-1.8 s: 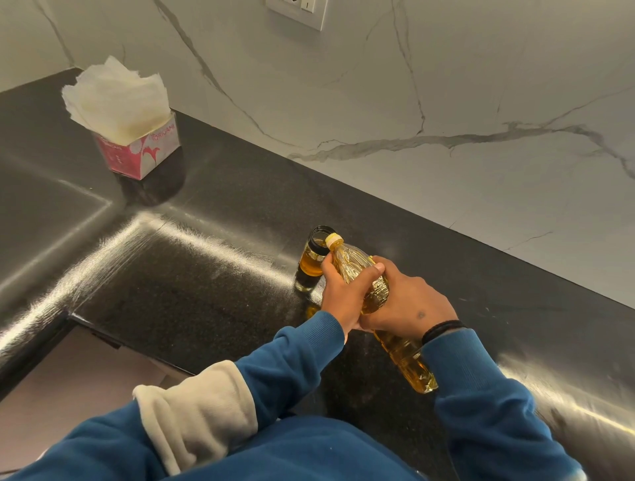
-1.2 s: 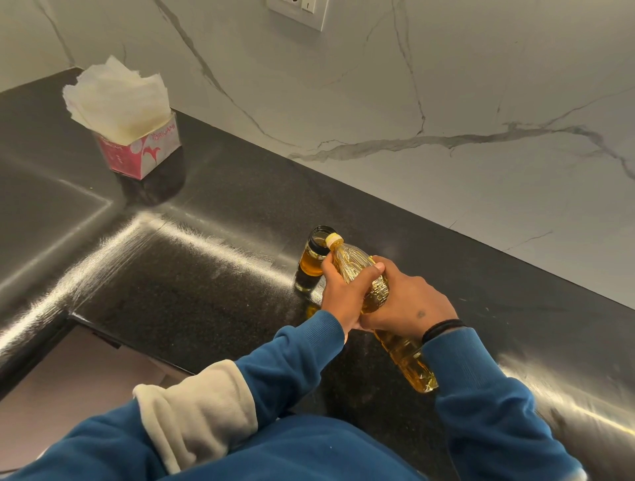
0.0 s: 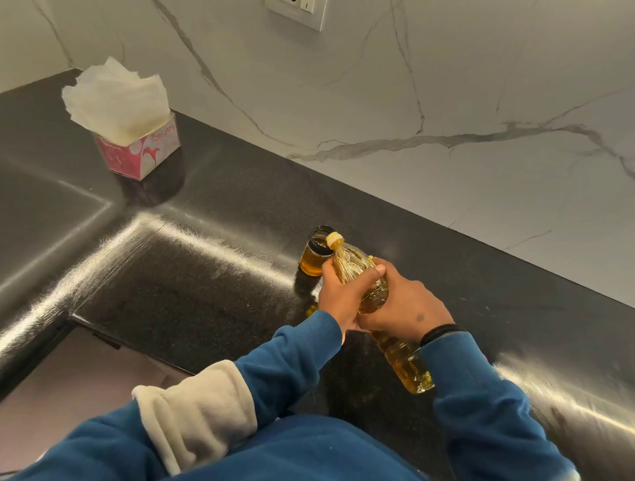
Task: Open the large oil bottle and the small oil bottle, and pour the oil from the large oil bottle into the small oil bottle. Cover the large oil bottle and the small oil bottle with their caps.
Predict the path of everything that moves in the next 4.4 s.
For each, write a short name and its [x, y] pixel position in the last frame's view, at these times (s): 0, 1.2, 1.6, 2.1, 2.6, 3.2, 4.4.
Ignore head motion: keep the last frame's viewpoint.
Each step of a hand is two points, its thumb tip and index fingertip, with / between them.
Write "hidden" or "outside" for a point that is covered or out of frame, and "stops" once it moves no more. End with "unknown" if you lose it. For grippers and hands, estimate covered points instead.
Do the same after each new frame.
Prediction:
large clear plastic oil bottle: [376, 303] [459, 308] [469, 314] [469, 315] [464, 316] [464, 316] [563, 351]
red bottle cap: hidden hidden hidden hidden [488, 362] [482, 359] outside
left hand: [381, 268]/[343, 255] [490, 340]/[483, 284] [507, 345]/[505, 289] [521, 355]/[506, 289] [493, 390]/[487, 365] [491, 380]/[491, 362] [597, 297]/[597, 300]
right hand: [349, 318]/[372, 256] [451, 319]/[492, 299] [469, 324]/[507, 308] [475, 337]/[508, 311] [492, 370]/[498, 348] [481, 364]/[483, 341] [626, 307]/[633, 281]

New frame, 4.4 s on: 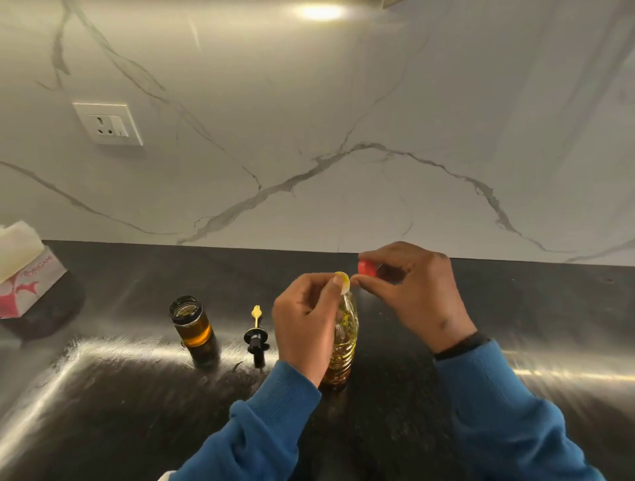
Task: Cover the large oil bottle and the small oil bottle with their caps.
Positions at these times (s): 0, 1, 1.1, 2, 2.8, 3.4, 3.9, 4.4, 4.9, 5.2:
large clear plastic oil bottle: [341, 335] [339, 328] [339, 330] [339, 329] [343, 327] [344, 318] [327, 296] stops
red bottle cap: [367, 268] [341, 273] [340, 275] [334, 276] [346, 268] stops
black cap with yellow brush: [256, 336] [256, 336] [256, 336] [256, 336] [256, 336] [256, 336] [256, 336] [251, 334] [241, 305] [214, 291]
left hand: [339, 278]/[342, 281] [351, 287]/[351, 279] [351, 286]/[350, 277] [347, 286]/[348, 275] [354, 284]/[358, 276] [359, 295]/[353, 272] [257, 322]/[252, 313] [240, 339]/[244, 323] [192, 319]/[196, 305] [182, 318]/[163, 289]
right hand: [353, 279]/[359, 255] [327, 279]/[333, 264] [333, 283]/[327, 265] [338, 284]/[334, 266] [348, 274]/[348, 258] [339, 273]/[340, 256] [261, 311]/[263, 296] [250, 340]/[259, 338] [241, 316]/[244, 302] [215, 295]/[209, 282]

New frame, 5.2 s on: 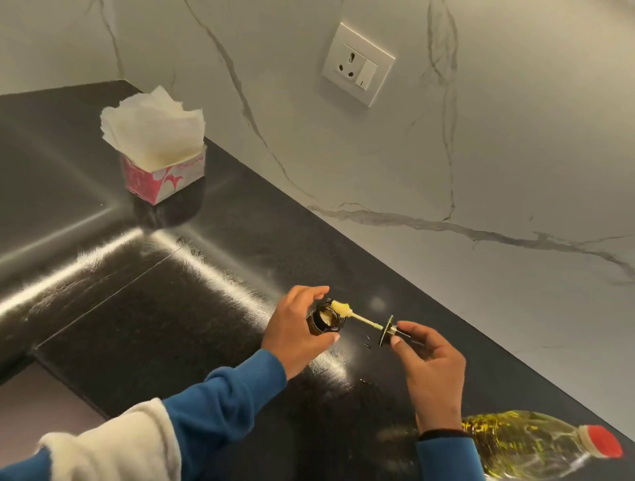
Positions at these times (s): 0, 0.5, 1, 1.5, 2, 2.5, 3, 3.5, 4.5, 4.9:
black cap with yellow brush: [386, 330] [347, 305] [341, 306] [332, 308] [331, 310] [329, 310] stops
left hand: [337, 335]/[328, 289] [348, 329]/[342, 300] [347, 328]/[334, 295] [345, 331]/[333, 298] [345, 329]/[334, 297] [343, 331]/[333, 298] [343, 330]/[334, 301] stops
right hand: [392, 341]/[396, 325] [354, 307]/[352, 289] [340, 298]/[339, 282] [332, 303]/[331, 288] [332, 305]/[330, 290] [326, 298]/[340, 306] [331, 300]/[338, 301] [335, 307]/[333, 294] [331, 300]/[343, 305] [332, 300]/[339, 300]

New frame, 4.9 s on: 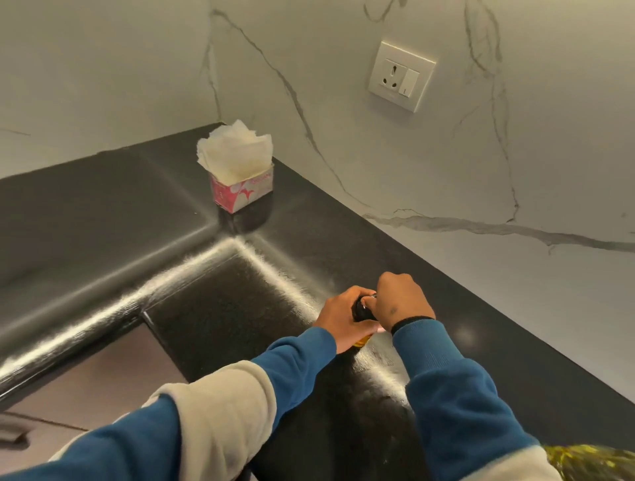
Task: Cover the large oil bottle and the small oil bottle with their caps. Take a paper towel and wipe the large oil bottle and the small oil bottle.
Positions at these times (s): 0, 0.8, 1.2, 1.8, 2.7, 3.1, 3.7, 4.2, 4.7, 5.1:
black cap with yellow brush: [364, 307] hidden hidden hidden hidden hidden hidden hidden [331, 277] hidden
torn white paper towel: hidden hidden hidden [225, 148] [215, 139] [216, 145] [211, 137] [222, 143] [291, 214] [390, 312]
left hand: [381, 328]/[374, 300] [284, 220]/[285, 216] [210, 169]/[212, 167] [204, 166]/[205, 161] [210, 166]/[210, 161] [216, 174]/[205, 162] [209, 165]/[196, 150] [212, 158]/[207, 151] [269, 204]/[271, 207] [364, 256]/[368, 256]
right hand: [369, 295]/[377, 296] [283, 241]/[310, 247] [220, 175]/[230, 172] [227, 157]/[233, 148] [235, 153]/[233, 150] [229, 142]/[230, 143] [224, 105]/[220, 107] [252, 104]/[242, 99] [349, 203]/[347, 197] [485, 307]/[541, 305]

